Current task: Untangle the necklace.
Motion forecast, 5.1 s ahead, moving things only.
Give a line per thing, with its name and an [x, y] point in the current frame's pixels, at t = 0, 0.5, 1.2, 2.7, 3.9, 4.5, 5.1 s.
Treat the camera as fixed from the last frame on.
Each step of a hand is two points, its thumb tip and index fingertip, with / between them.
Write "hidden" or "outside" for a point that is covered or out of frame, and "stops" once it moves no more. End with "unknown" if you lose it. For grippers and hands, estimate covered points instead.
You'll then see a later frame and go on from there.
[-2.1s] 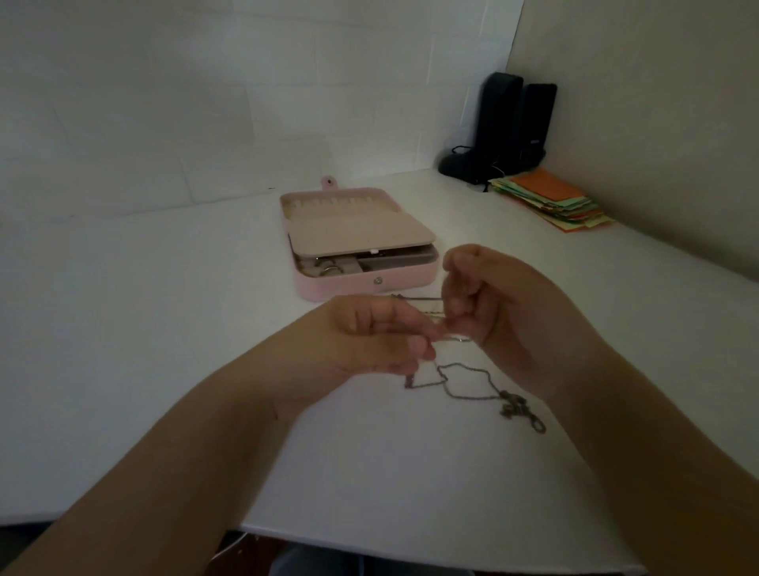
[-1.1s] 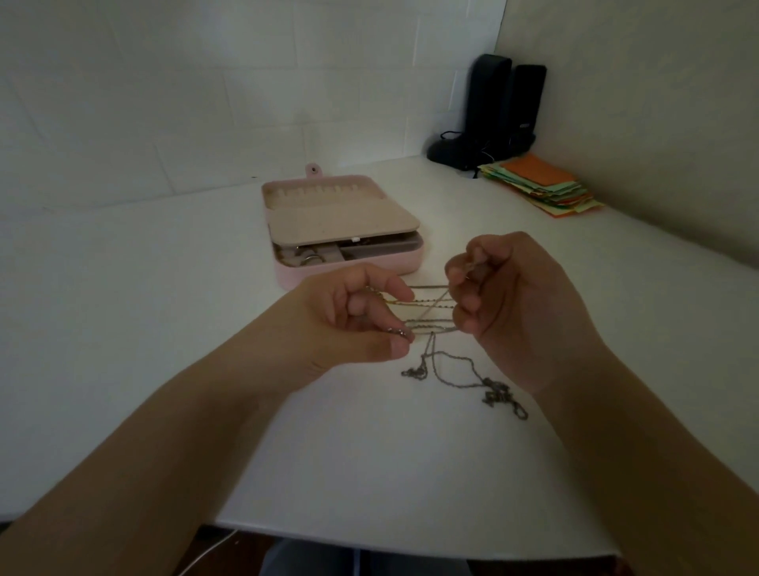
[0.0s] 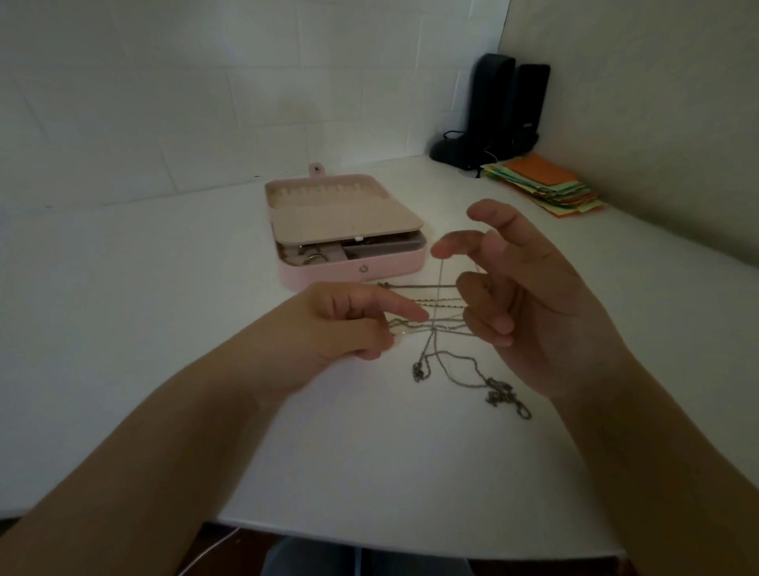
thin silver pendant necklace: [434, 312] [442, 312] [427, 339] [431, 334] [399, 321] [389, 331] [401, 311]
dark silver chain necklace: [468, 380] [470, 383] [468, 384] [468, 388] [461, 382] [440, 370] [465, 382]
left hand: [395, 348]/[434, 326] [399, 385]/[458, 351] [382, 388]/[435, 338] [393, 405]/[452, 363] [395, 311]/[412, 325] [377, 293]/[392, 302] [377, 292]/[394, 302]
right hand: [490, 241]/[462, 217] [489, 251]/[456, 208] [488, 255]/[476, 228] [479, 262]/[466, 222] [405, 314]/[397, 314] [405, 364]/[402, 356] [414, 301]/[411, 309]

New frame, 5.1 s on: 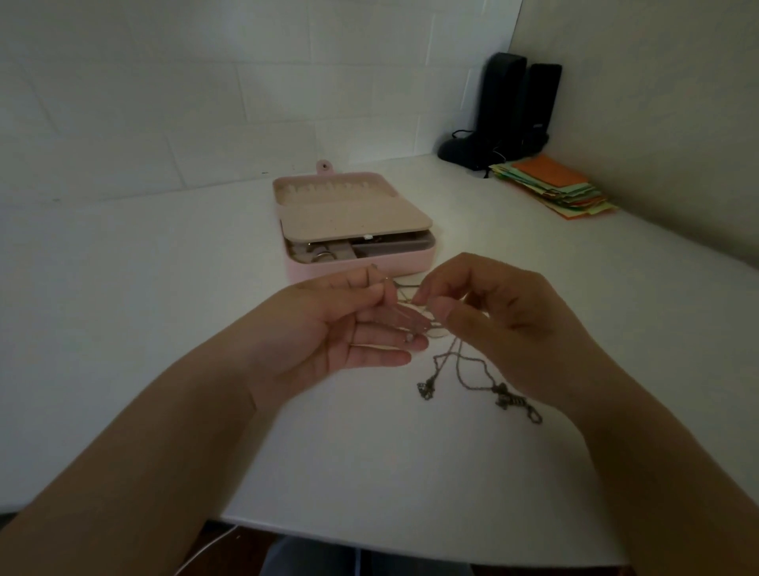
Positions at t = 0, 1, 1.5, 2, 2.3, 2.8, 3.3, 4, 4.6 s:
thin silver pendant necklace: [413, 311] [419, 308] [440, 308] [444, 313] [438, 312] [431, 316] [433, 322] [428, 324] [413, 312]
left hand: [389, 291]/[406, 301] [399, 308]/[416, 304] [412, 358]/[460, 352] [422, 358]/[434, 370] [418, 334]/[435, 317] [416, 312]/[427, 331] [416, 321]/[432, 337] [417, 316]/[428, 327] [410, 294]/[406, 307]
right hand: [426, 301]/[423, 309] [445, 272]/[441, 280] [500, 250]/[478, 227] [493, 265]/[470, 224] [487, 267]/[457, 222] [476, 277]/[438, 234] [468, 323]/[450, 269] [491, 315]/[440, 261] [438, 312]/[451, 310]

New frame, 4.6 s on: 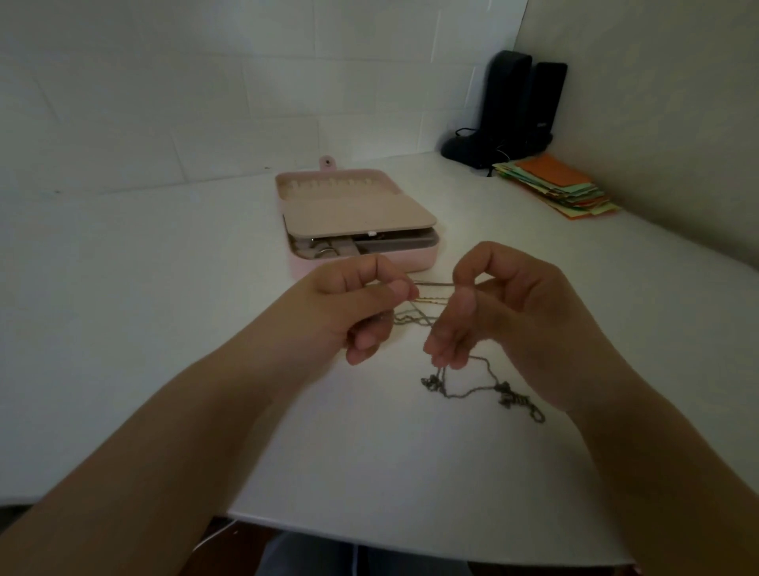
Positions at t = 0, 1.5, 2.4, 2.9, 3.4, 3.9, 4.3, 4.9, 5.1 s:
thin silver pendant necklace: [419, 309] [433, 309] [391, 311] [378, 323] [349, 356] [416, 327] [424, 318] [415, 328] [410, 336]
dark silver chain necklace: [482, 387] [495, 383] [492, 387] [490, 383] [429, 376] [485, 376] [490, 377] stops
left hand: [416, 291]/[411, 304] [388, 299]/[400, 310] [307, 226]/[318, 239] [284, 197]/[286, 200] [301, 203]/[312, 209] [401, 308]/[399, 315] [409, 325]/[412, 306] [426, 330]/[421, 336] [427, 320]/[418, 330]
right hand: [446, 309]/[457, 307] [424, 340]/[462, 297] [451, 276]/[434, 307] [433, 348]/[426, 318] [410, 392]/[415, 353] [436, 298]/[432, 320] [451, 279]/[451, 305] [453, 275]/[448, 289] [461, 261]/[457, 283]

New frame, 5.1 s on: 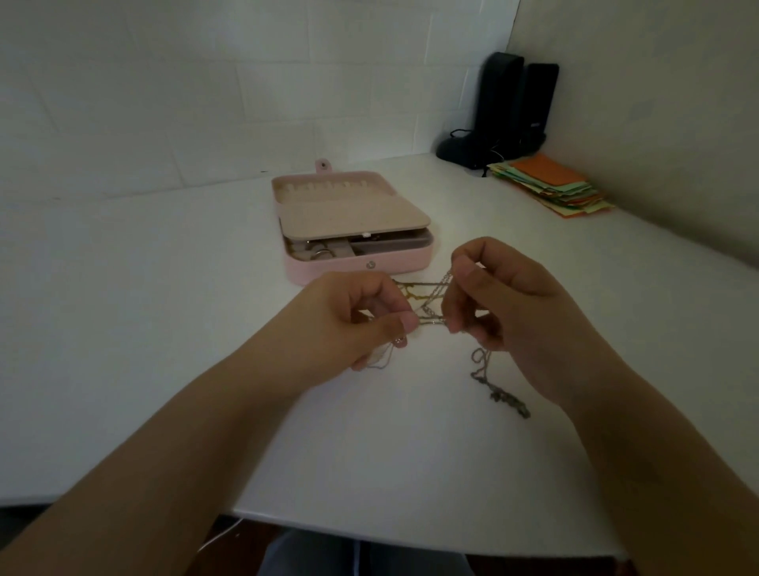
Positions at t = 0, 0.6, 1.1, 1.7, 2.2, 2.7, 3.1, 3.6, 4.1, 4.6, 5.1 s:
thin silver pendant necklace: [403, 335] [402, 350] [414, 339] [388, 328] [406, 328] [394, 361] [375, 358] [359, 357] [381, 359] [381, 359] [439, 308]
dark silver chain necklace: [484, 375] [468, 377] [475, 375] [446, 358] [479, 348] [466, 355] [434, 362] [484, 329] [494, 296] [439, 385] [439, 385]
left hand: [420, 318]/[411, 328] [422, 323]/[425, 329] [379, 267]/[393, 291] [300, 214]/[310, 234] [275, 211]/[297, 226] [375, 277]/[376, 305] [351, 290]/[349, 302] [341, 284]/[341, 298] [394, 326]/[428, 322] [402, 296]/[423, 282] [389, 304]/[411, 304]
right hand: [453, 260]/[448, 281] [458, 263]/[447, 277] [482, 245]/[471, 266] [451, 293]/[454, 314] [534, 220]/[518, 279] [582, 190]/[562, 226] [430, 363]/[440, 347] [461, 307]/[466, 330] [497, 296]/[508, 314] [436, 334]/[424, 349] [476, 292]/[481, 322]

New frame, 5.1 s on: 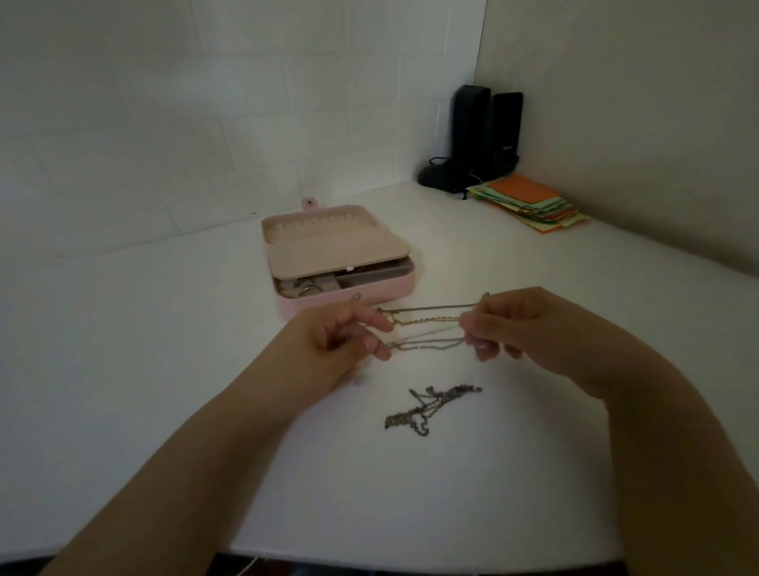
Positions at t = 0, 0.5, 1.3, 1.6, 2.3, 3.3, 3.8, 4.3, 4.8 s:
thin silver pendant necklace: [415, 336] [430, 359] [414, 360] stops
dark silver chain necklace: [427, 406] [427, 406] [426, 399] [410, 339] [373, 375] [403, 403] [404, 403] [411, 391] [407, 412]
left hand: [373, 333]/[393, 332] [367, 355]/[363, 342] [420, 400]/[409, 399] [375, 307]/[375, 329] [277, 268]/[270, 282] [360, 345]/[392, 320] [392, 353]/[408, 320] [352, 322]/[369, 260] [337, 300]/[346, 251]
right hand: [452, 316]/[459, 344] [486, 357]/[502, 361] [429, 377]/[438, 383] [432, 322]/[433, 338] [426, 376]/[410, 378] [442, 387]/[428, 389] [398, 388]/[360, 324] [423, 329]/[406, 345] [383, 372]/[368, 381]

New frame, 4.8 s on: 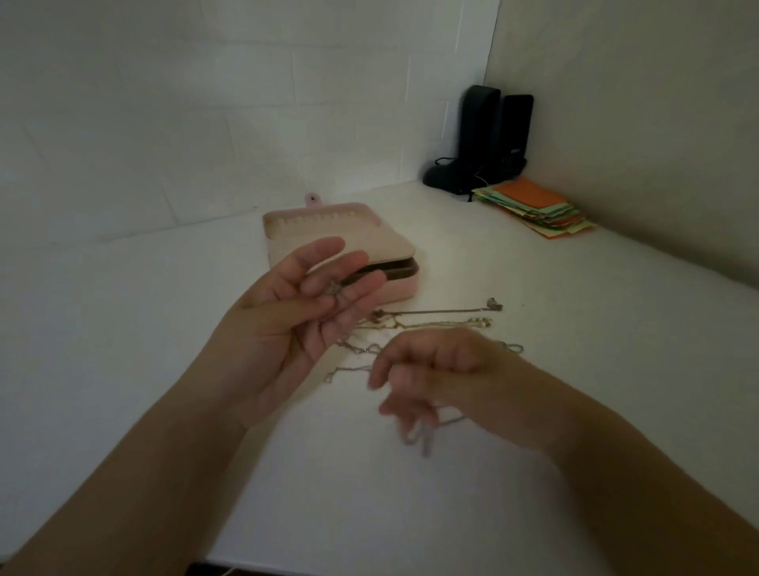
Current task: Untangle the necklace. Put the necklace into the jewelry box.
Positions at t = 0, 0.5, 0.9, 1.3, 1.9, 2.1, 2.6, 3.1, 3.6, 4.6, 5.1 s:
dark silver chain necklace: [409, 422] [428, 293] [377, 175] [322, 139] [306, 173] [307, 166] [296, 180] [270, 170] [277, 180] [282, 190] [279, 197]
left hand: [340, 301]/[351, 251] [366, 337]/[392, 330] [375, 166]/[401, 180] [294, 126]/[319, 145] [277, 202]/[279, 185] [274, 193]/[275, 156] [294, 187]/[280, 152] [266, 160]/[273, 158] [272, 170]/[272, 160] [296, 194]/[276, 155] [288, 206]/[274, 164]
right hand: [386, 379]/[370, 388] [460, 249]/[449, 282] [352, 69]/[375, 110] [312, 89]/[297, 102] [289, 128]/[285, 147] [288, 111]/[282, 130] [282, 147]/[286, 166] [274, 143]/[266, 155] [282, 169]/[295, 187] [293, 188]/[289, 190] [296, 200]/[287, 212]

